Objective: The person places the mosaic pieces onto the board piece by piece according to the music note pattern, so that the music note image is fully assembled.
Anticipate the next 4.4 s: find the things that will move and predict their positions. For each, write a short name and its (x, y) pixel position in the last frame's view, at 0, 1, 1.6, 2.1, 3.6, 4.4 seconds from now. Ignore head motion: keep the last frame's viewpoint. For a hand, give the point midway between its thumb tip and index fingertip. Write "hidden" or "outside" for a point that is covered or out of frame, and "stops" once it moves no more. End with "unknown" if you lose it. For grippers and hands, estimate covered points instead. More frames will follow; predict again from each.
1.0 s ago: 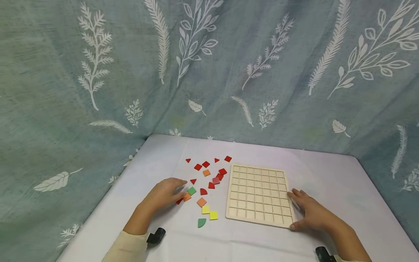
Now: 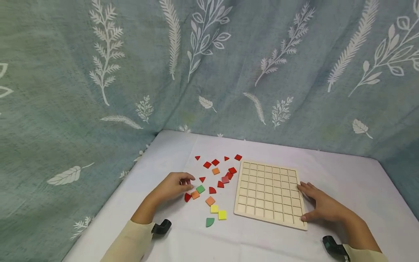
red quarter-circle tile: (212, 191) (214, 191) (213, 188) (213, 188) (247, 191) (252, 193)
left hand: (187, 184) (207, 192) (208, 189) (208, 190) (239, 188) (242, 194)

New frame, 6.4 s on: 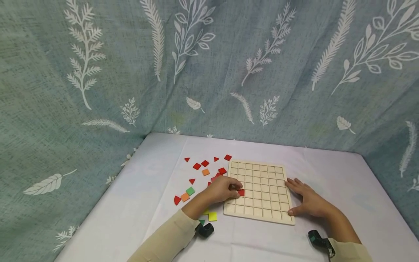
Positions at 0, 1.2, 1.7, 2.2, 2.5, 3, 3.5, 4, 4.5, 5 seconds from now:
orange square tile: hidden (200, 203) (200, 203) (200, 203) (199, 202) (198, 203) (198, 200) (199, 199) (212, 193) (227, 198)
left hand: (233, 191) (202, 192) (198, 197) (197, 202) (195, 203) (193, 201) (193, 200) (193, 198) (206, 193) (220, 198)

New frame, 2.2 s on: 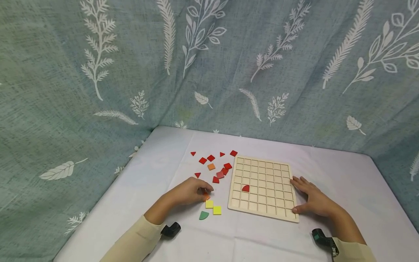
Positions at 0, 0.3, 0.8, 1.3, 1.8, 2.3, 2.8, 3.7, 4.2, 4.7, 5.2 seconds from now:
orange square tile: (206, 196) (205, 196) (203, 197) (204, 194) (204, 193) (218, 188) (232, 193) (245, 198) stops
left hand: (203, 196) (201, 196) (199, 195) (199, 194) (199, 192) (212, 188) (225, 193) (238, 199) stops

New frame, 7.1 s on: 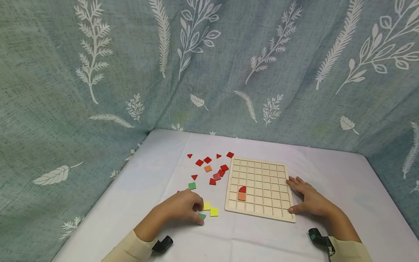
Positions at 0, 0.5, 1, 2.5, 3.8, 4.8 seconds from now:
green quarter-circle tile: (202, 216) (201, 214) (206, 214) (235, 203) (243, 206) (243, 207)
left hand: (195, 217) (195, 217) (198, 212) (227, 199) (235, 205) (236, 206)

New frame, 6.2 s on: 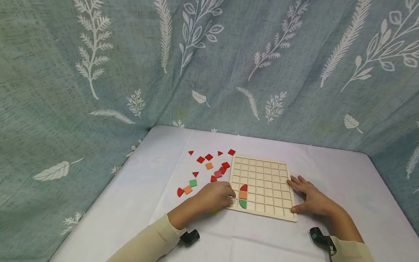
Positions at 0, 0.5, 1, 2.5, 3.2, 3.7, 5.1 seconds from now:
red quarter-circle tile: (213, 179) (213, 179) (213, 179) (214, 180) (216, 176) (222, 176) (253, 190)
left hand: (226, 199) (210, 194) (201, 193) (206, 180) (208, 178) (216, 178) (246, 190)

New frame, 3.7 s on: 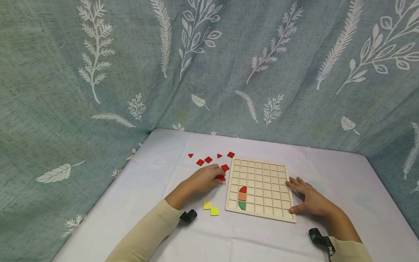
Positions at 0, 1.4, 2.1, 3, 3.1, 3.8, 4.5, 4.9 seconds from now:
red quarter-circle tile: (221, 178) (252, 191) stops
left hand: (215, 179) (245, 191) (245, 191) (236, 183) (234, 185) (235, 189) (234, 186) (222, 184)

